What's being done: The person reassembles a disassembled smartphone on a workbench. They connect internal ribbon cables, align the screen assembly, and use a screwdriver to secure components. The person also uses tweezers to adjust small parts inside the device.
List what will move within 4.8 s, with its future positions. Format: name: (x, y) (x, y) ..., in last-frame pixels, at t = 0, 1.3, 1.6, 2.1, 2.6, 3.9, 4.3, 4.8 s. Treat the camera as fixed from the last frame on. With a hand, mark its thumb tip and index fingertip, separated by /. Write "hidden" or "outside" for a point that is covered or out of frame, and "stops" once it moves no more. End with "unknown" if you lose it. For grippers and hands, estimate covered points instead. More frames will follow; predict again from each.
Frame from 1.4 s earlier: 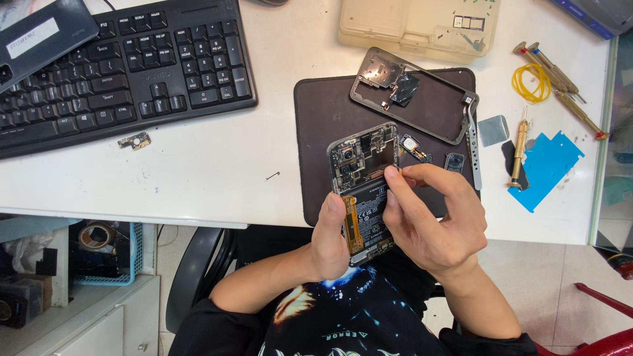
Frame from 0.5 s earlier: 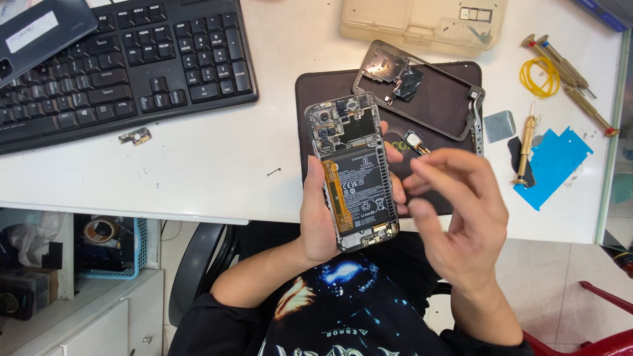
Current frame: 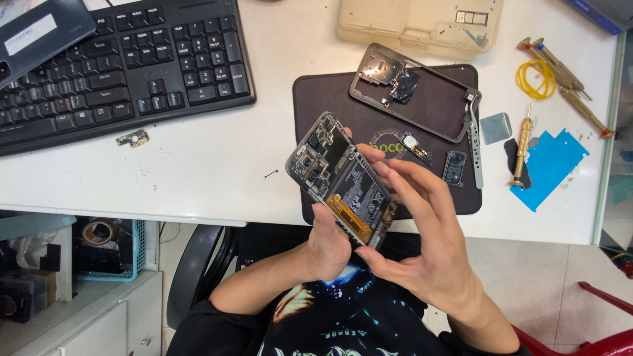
opened smartphone with exposed battery: (342, 182) (343, 166) (354, 188) (363, 195) (363, 191) stops
left hand: (312, 208)/(347, 131) (346, 198)/(287, 144) (345, 221)/(291, 168) (343, 228)/(301, 172) (349, 230)/(322, 170) (391, 219)/(387, 170) (391, 216)/(387, 170) (381, 211)/(388, 178)
right hand: (356, 251)/(392, 170) (433, 180)/(441, 179) (417, 193)/(429, 187) (410, 189)/(419, 178) (412, 188)/(423, 175) (420, 198)/(416, 178) (419, 200)/(416, 179) (423, 185)/(425, 174)

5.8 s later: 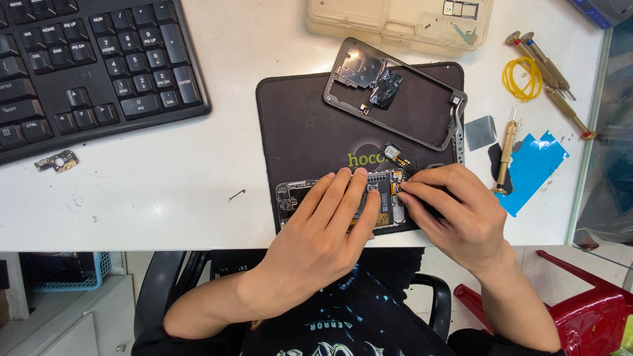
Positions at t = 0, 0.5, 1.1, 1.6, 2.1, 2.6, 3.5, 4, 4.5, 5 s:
opened smartphone with exposed battery: (340, 203) (341, 203) (337, 196) (336, 194) (342, 189) stops
curved metal tweezers: (459, 142) (459, 142) (459, 142) (459, 142) (467, 135) (428, 219) stops
gold precision screwdriver: (506, 153) (506, 153) (507, 140) (506, 159) stops
left hand: (372, 230)/(371, 191) (371, 233)/(372, 191) (362, 240)/(374, 180) (373, 230)/(381, 180) stops
right hand: (403, 194)/(409, 184) (403, 193)/(410, 186) (490, 149)/(512, 130) (515, 150)/(531, 138) (460, 148)/(470, 132) (432, 229)/(431, 208) (426, 233)/(428, 212) stops

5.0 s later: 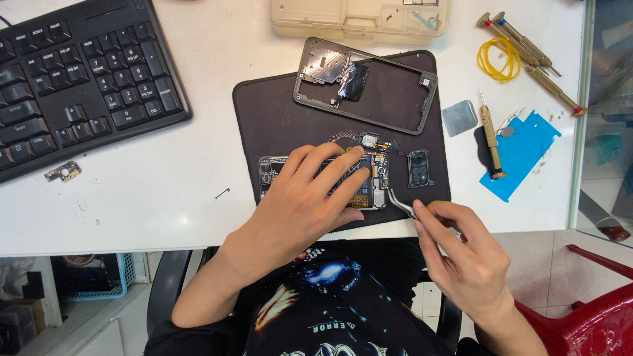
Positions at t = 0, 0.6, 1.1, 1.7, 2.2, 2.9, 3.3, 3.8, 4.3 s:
left hand: (362, 219)/(363, 173) (362, 219)/(364, 173) (362, 221)/(364, 174) (362, 222)/(363, 174) (351, 208)/(376, 169) (345, 205)/(374, 170) (343, 206)/(374, 170) (344, 203)/(374, 165) (337, 213)/(375, 176)
right hand: (417, 222)/(417, 202) (414, 223)/(412, 203) (409, 224)/(410, 203) (409, 223)/(412, 204) (405, 220)/(408, 202) (405, 225)/(408, 203) (403, 224)/(407, 202) (402, 225)/(406, 203) (415, 228)/(416, 207)

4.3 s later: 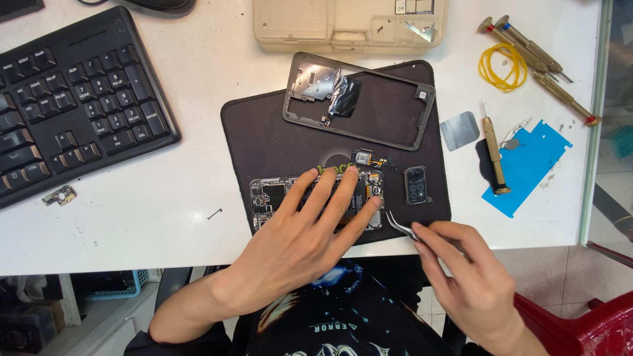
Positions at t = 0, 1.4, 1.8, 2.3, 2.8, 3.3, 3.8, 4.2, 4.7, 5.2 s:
curved metal tweezers: (408, 231) (423, 210) (412, 206) (447, 193) (449, 193) (440, 194) (477, 163) stops
left hand: (334, 233)/(373, 195) (389, 215)/(382, 178) (388, 217)/(380, 179) (381, 209)/(375, 184) (377, 204)/(376, 193) (372, 216)/(379, 195) (369, 251)/(356, 179) (358, 242)/(358, 185) stops
right hand: (417, 246)/(418, 224) (422, 216)/(427, 196) (415, 212)/(418, 189) (435, 190)/(444, 174) (436, 192)/(445, 175) (434, 197)/(443, 179) (470, 166)/(481, 155) (401, 211)/(405, 197) (392, 198)/(392, 189) (385, 199)/(388, 190)

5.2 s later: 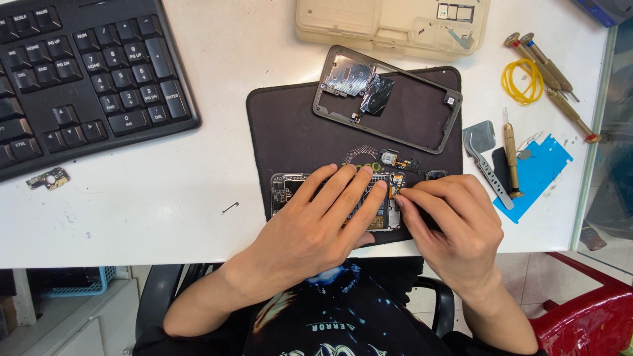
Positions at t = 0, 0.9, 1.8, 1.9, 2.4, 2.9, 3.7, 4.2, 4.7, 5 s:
left hand: (375, 238)/(379, 184) (375, 239)/(378, 185) (377, 241)/(378, 184) (376, 241)/(378, 185) (374, 237)/(381, 192) (375, 240)/(379, 193) (374, 241)/(379, 195) (362, 236)/(390, 196) stops
right hand: (401, 198)/(407, 190) (402, 196)/(410, 191) (409, 216)/(401, 194) (410, 218)/(401, 195) (409, 216)/(403, 191) (400, 212)/(404, 198) (408, 219)/(409, 204) (406, 221)/(404, 200) (407, 218)/(395, 196) (411, 220)/(403, 200)

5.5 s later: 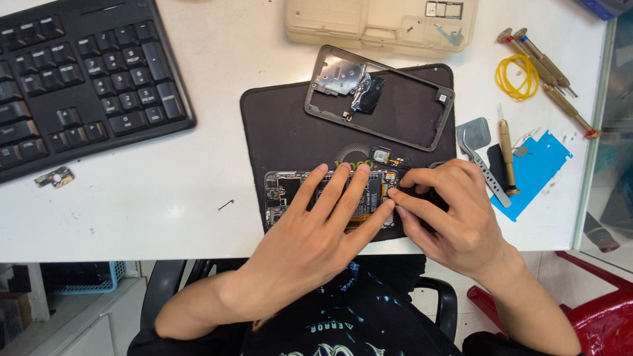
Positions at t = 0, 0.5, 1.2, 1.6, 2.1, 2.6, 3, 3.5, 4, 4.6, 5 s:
left hand: (352, 232)/(384, 195) (362, 223)/(382, 180) (318, 243)/(329, 186) (320, 236)/(324, 185) (321, 237)/(323, 186) (321, 238)/(325, 182) (303, 243)/(317, 204) (293, 240)/(300, 206) (300, 238)/(305, 197) (293, 237)/(285, 177) (298, 240)/(282, 173)
right hand: (401, 211)/(396, 194) (402, 208)/(396, 189) (406, 202)/(404, 187) (401, 208)/(393, 189) (405, 202)/(400, 186) (401, 200)/(397, 181) (399, 204)/(398, 178) (382, 219)/(398, 175) (408, 208)/(417, 183) (383, 211)/(369, 197) (325, 206)/(305, 187)

